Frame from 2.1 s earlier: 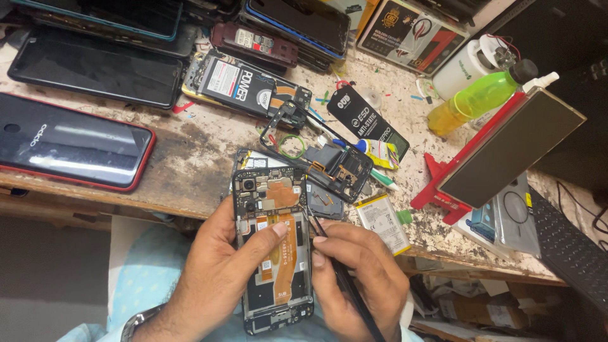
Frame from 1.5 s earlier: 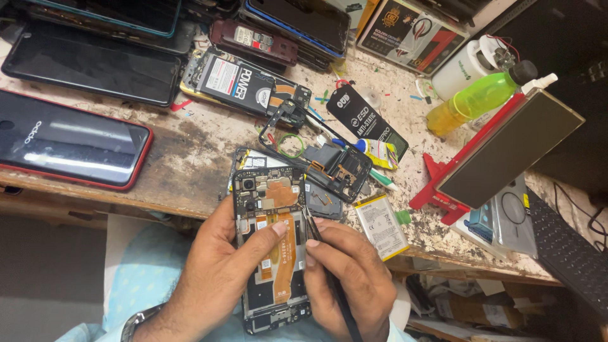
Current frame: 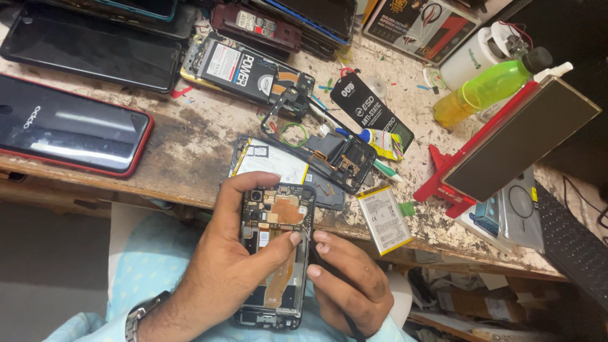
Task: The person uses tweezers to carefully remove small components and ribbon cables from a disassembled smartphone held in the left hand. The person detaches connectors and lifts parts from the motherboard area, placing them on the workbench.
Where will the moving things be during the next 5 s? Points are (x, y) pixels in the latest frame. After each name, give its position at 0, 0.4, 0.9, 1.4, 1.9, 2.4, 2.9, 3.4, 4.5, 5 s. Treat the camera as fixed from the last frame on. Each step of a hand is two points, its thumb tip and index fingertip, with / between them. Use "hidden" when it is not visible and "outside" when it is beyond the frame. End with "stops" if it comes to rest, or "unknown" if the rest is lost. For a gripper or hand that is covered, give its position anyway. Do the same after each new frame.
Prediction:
opened smartphone with orange ribbon cable: (275, 256) (272, 259) (271, 260) (269, 256) (270, 256) (273, 260) (273, 262) (278, 269) stops
black tweezers: (335, 299) (341, 296) (337, 304) (361, 280) (352, 287) (356, 278) (359, 255) (361, 261) (361, 256) (382, 255)
left hand: (292, 240)/(276, 182) (291, 241)/(271, 187) (288, 241)/(270, 188) (288, 239)/(265, 185) (287, 238)/(266, 186) (292, 242)/(269, 187) (292, 242)/(269, 189) (297, 251)/(271, 201) (287, 251)/(280, 204) (284, 253)/(279, 204)
right hand: (308, 270)/(314, 269) (307, 278)/(317, 268) (309, 287)/(316, 280) (339, 267)/(355, 250) (325, 263)/(340, 251) (334, 262)/(346, 256) (342, 251)/(347, 240) (345, 258)/(350, 249) (348, 256)/(350, 245) (380, 257)/(377, 238)

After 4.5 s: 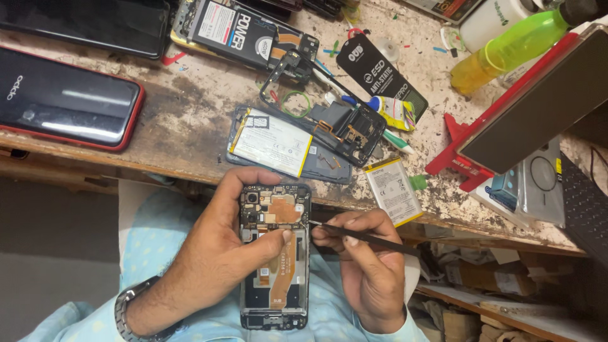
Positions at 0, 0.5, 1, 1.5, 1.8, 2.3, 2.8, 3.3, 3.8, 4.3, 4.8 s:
opened smartphone with orange ribbon cable: (275, 256) (274, 257) (269, 256) (259, 256) (257, 255) (259, 257) (262, 254) (261, 243) (271, 238) (266, 239) (258, 247)
black tweezers: (365, 237) (387, 237) (388, 193) (337, 167) (385, 143) (387, 151) (359, 172) (389, 172) (374, 175) (348, 178) (339, 200)
tiny flex cable: (330, 161) (330, 161) (330, 161) (336, 151) (339, 146) (336, 152) (340, 157) (345, 162) (302, 185) (294, 188) (289, 198)
left hand: (284, 233)/(276, 184) (280, 236)/(275, 184) (275, 236)/(266, 185) (266, 236)/(257, 184) (262, 236)/(256, 185) (267, 235)/(258, 183) (271, 232)/(261, 180) (269, 211)/(260, 171) (281, 197)/(288, 182) (288, 204)/(285, 191) (279, 198)/(281, 194)
right hand: (350, 238)/(353, 227) (384, 239)/(381, 220) (363, 179)/(357, 170) (326, 169)/(329, 154) (354, 154)/(353, 148) (350, 158)/(350, 151) (343, 166)/(347, 155) (355, 169)/(356, 162) (331, 186)/(320, 181) (311, 188)/(312, 186) (297, 212)/(301, 186)

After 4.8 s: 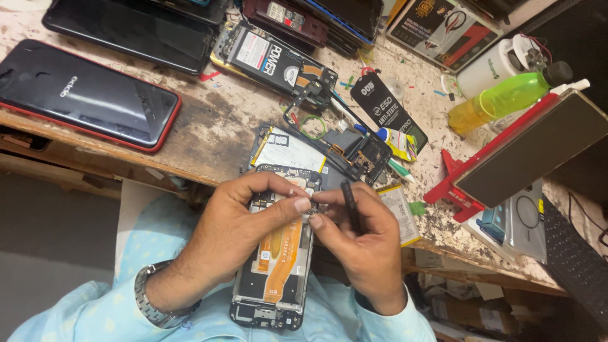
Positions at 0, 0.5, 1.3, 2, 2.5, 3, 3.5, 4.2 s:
black tweezers: (352, 211) (366, 196) (415, 221) (346, 266) stops
right hand: (313, 220)/(318, 196) (330, 211)/(333, 208) (447, 220)/(397, 217) (319, 240)/(330, 232) (318, 240)/(330, 233) (317, 240)/(329, 233) (315, 241)/(324, 230) (319, 243)/(330, 234)

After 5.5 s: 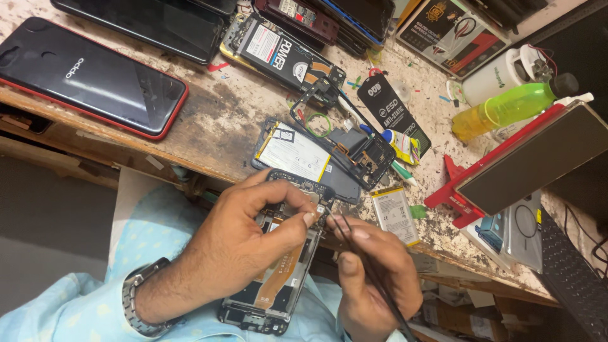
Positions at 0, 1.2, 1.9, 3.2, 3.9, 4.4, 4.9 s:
opened smartphone with orange ribbon cable: (276, 253) (253, 223) stops
black tweezers: (372, 277) (336, 235) (337, 232) stops
tiny flex cable: (317, 217) (291, 183) stops
left hand: (307, 222)/(302, 218) (281, 186)/(281, 179) stops
right hand: (347, 251)/(359, 235) (306, 207)/(313, 195) stops

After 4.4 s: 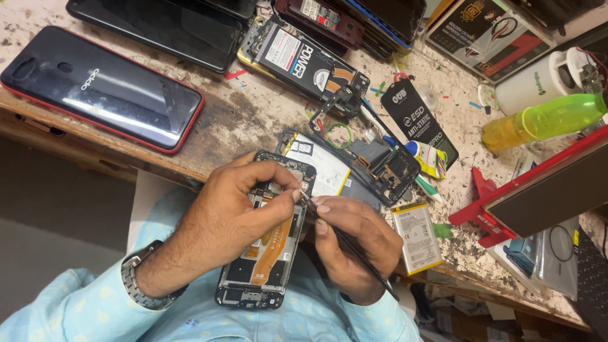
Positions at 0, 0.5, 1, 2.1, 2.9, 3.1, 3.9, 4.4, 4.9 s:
black tweezers: (349, 245) (349, 245) (349, 245) (358, 230) (353, 242) (353, 242) (356, 237) (360, 231) (361, 231)

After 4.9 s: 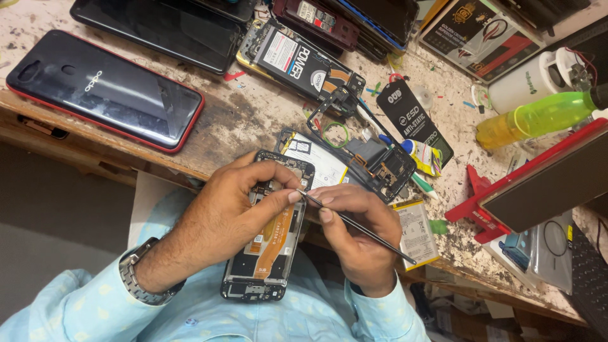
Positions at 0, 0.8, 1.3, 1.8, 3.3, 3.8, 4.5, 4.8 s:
opened smartphone with orange ribbon cable: (269, 226) (269, 228) (274, 238) (295, 248) (321, 245) (329, 234) (322, 238) (322, 243)
black tweezers: (357, 227) (380, 219) (391, 236) (370, 244) (424, 249) (424, 250) (411, 251) (380, 246)
left hand: (293, 197)/(290, 189) (290, 206)/(292, 192) (296, 196)/(299, 193) (313, 208)/(316, 203) (298, 202)/(310, 162) (296, 198)/(306, 163) (295, 203)/(297, 159) (303, 208)/(301, 153)
right hand: (324, 210)/(329, 206) (350, 202)/(355, 193) (353, 215)/(372, 195) (334, 216)/(341, 208) (394, 213)/(398, 206) (394, 212)/(396, 205) (373, 211)/(379, 201) (355, 228)/(357, 211)

